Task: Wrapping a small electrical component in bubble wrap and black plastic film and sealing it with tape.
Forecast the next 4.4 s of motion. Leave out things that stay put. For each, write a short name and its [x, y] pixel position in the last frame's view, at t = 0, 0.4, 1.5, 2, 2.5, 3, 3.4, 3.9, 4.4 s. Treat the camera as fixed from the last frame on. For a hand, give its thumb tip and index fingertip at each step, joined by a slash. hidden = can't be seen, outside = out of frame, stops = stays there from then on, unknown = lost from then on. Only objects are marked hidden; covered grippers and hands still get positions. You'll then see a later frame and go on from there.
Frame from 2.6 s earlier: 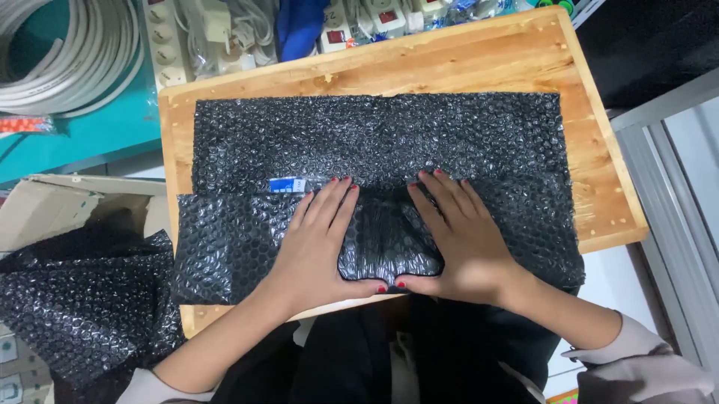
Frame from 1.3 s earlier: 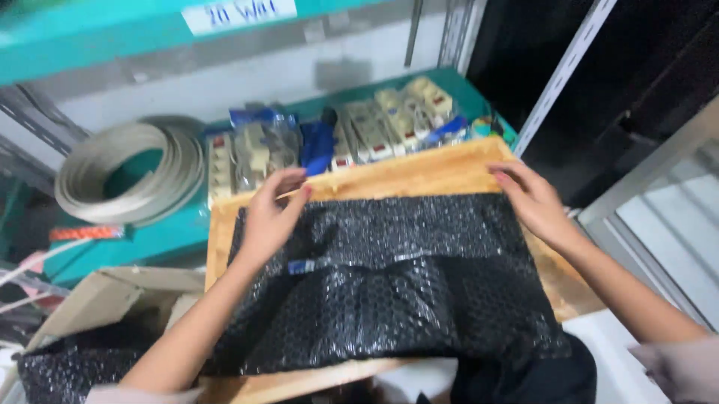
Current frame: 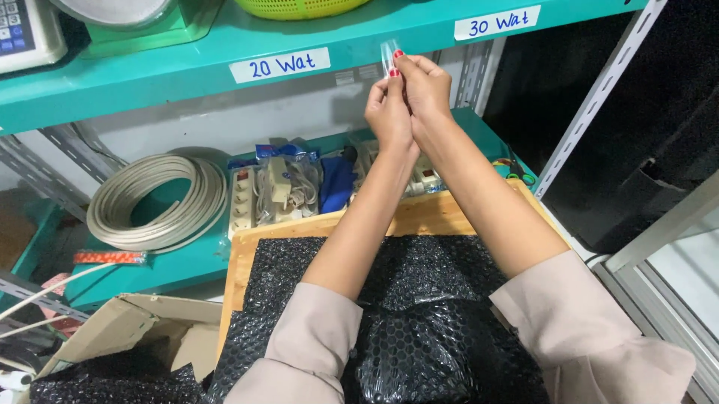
black bubble wrap package: [399, 331] [399, 331] [399, 331] [399, 331] [393, 317] [394, 319] [388, 346] [383, 345] [382, 351]
piece of clear tape: [390, 57] [426, 105] [424, 235] [436, 215] [436, 290] [436, 369] outside hidden hidden
left hand: [397, 76]/[400, 84] [424, 126]/[427, 133] [419, 247]/[421, 253] [399, 245]/[377, 214] [389, 246]/[381, 244] [388, 267]/[390, 268] [385, 354]/[394, 354] [378, 364]/[377, 378] [392, 374]/[389, 363]
right hand: [396, 49]/[392, 61] [434, 101]/[422, 109] [432, 239]/[428, 217] [435, 204]/[435, 209] [382, 347]/[384, 352] [393, 348]/[396, 356] outside [450, 393]/[446, 390] [406, 326]/[429, 343]

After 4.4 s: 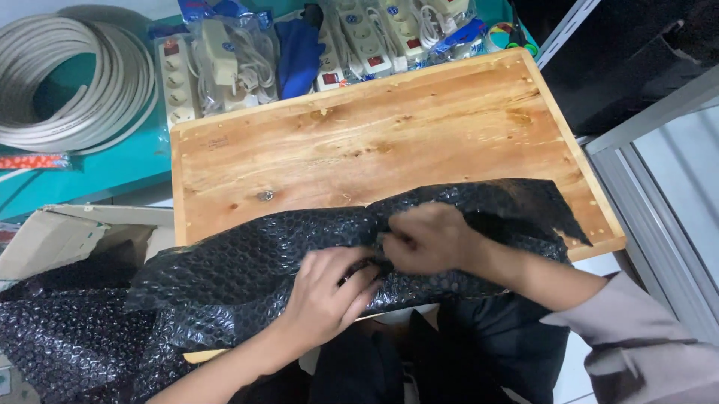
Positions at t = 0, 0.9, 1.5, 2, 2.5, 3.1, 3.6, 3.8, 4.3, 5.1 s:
black bubble wrap package: [365, 260] [372, 231] [368, 229] [355, 259] [363, 259] [362, 273] [365, 273] [366, 273] stops
piece of clear tape: hidden hidden hidden [376, 266] [387, 293] [387, 294] [397, 286] [389, 299] [391, 320] [483, 233]
left hand: [376, 282]/[373, 272] [405, 273]/[373, 208] [420, 264]/[398, 201] [387, 283]/[340, 277] [332, 286]/[333, 239] [320, 309]/[325, 314] [324, 318]/[329, 246] [332, 329]/[316, 226] [363, 248]/[355, 207] [359, 290]/[330, 223]
right hand: [391, 231]/[417, 247] [369, 110]/[363, 110] [357, 121]/[358, 124] [379, 252]/[392, 269] [389, 272]/[422, 288] [395, 288]/[389, 289] [401, 280]/[401, 292] [397, 287]/[392, 288] [400, 313]/[390, 303] [471, 225]/[471, 233]

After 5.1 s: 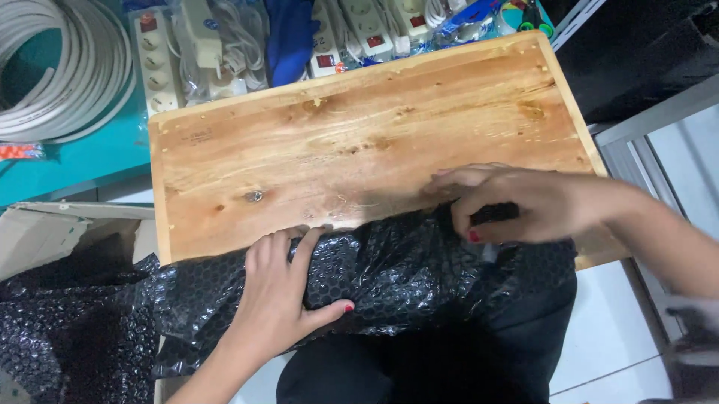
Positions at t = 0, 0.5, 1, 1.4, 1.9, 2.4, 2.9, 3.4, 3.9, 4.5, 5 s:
piece of clear tape: [488, 249] [478, 213] [531, 81] [507, 112] stops
left hand: [352, 302]/[322, 230] [350, 305]/[315, 231] [350, 304]/[317, 230] [348, 303]/[317, 231] [348, 302]/[317, 229] [345, 303]/[313, 231] [348, 311]/[306, 220] [346, 314]/[312, 227] [345, 320]/[315, 224] [339, 316]/[380, 266] [350, 330]/[363, 269]
right hand: [475, 240]/[475, 248] [484, 203]/[486, 217] [529, 92]/[539, 83] [508, 117]/[512, 109] [511, 115]/[532, 66] [451, 248]/[422, 239] [478, 285]/[458, 279] [539, 246]/[512, 241] [550, 291]/[535, 281] [494, 369]/[495, 330] [426, 315]/[408, 306]

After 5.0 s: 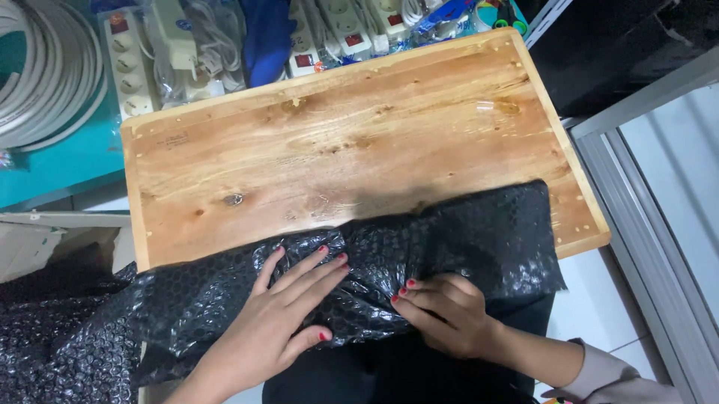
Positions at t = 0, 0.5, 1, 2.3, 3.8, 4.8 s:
black bubble wrap package: [359, 281] [346, 264] [341, 252] [331, 246] [339, 207] [344, 214]
left hand: [339, 329]/[350, 268] [355, 326]/[336, 240] [337, 301]/[341, 278] [322, 273]/[310, 293] [341, 275]/[300, 207] [343, 275]/[299, 206]
right hand: [414, 311]/[396, 303] [413, 278]/[393, 261] [396, 289]/[371, 282] [429, 202]/[419, 188] [348, 40]/[364, 77] [403, 314]/[415, 322]

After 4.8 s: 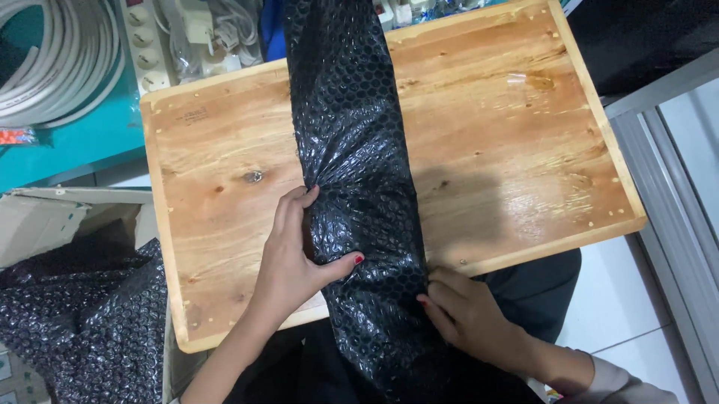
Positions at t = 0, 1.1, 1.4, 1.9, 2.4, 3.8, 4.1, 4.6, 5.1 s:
black bubble wrap package: [362, 196] [366, 208] [360, 205] [349, 193] [351, 178] [421, 232] [425, 238] [418, 253] [419, 252]
left hand: [361, 258]/[316, 188] [330, 249]/[315, 187] [304, 235]/[304, 223] [232, 261]/[249, 212] [214, 104]/[215, 71] [395, 247]/[396, 243] [407, 260]/[393, 248] [409, 273]/[414, 231] [413, 271]/[418, 235]
right hand: [421, 298]/[433, 307] [309, 173]/[320, 165] [307, 144]/[331, 150] [315, 121]/[343, 139] [333, 118]/[357, 136] [440, 229]/[454, 242] [436, 255]/[446, 255] [433, 274]/[439, 262] [525, 83]/[512, 46]

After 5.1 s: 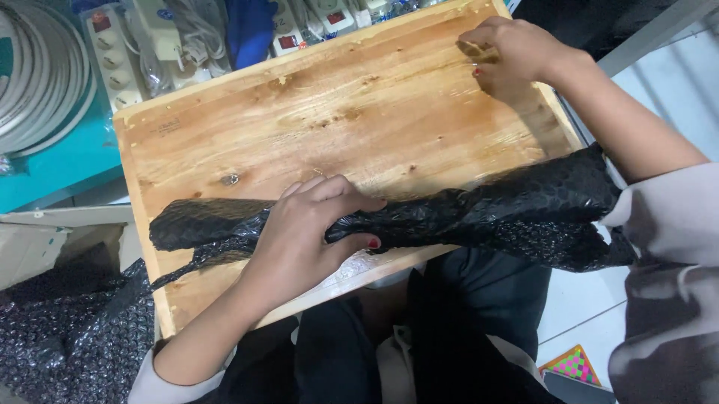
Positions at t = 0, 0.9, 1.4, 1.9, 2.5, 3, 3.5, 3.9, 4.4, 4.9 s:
piece of clear tape: [475, 65] [411, 224] hidden hidden hidden hidden [365, 208] [362, 218] [365, 223] [371, 222]
left hand: [384, 240]/[385, 207] [371, 232]/[382, 205] [368, 225]/[384, 196] [366, 223]/[385, 196] [366, 226]/[371, 205] [373, 249]/[361, 209] [372, 243]/[358, 204] [372, 245]/[357, 211] [374, 249]/[356, 213] [376, 253]/[352, 220]
right hand: [478, 70]/[463, 37] [400, 248]/[407, 244] [362, 247]/[379, 241] [372, 230]/[384, 228] [366, 236]/[383, 217] [373, 235]/[384, 213] [373, 204]/[373, 209] [371, 212]/[366, 214] [370, 209]/[362, 216] [368, 212]/[359, 215]

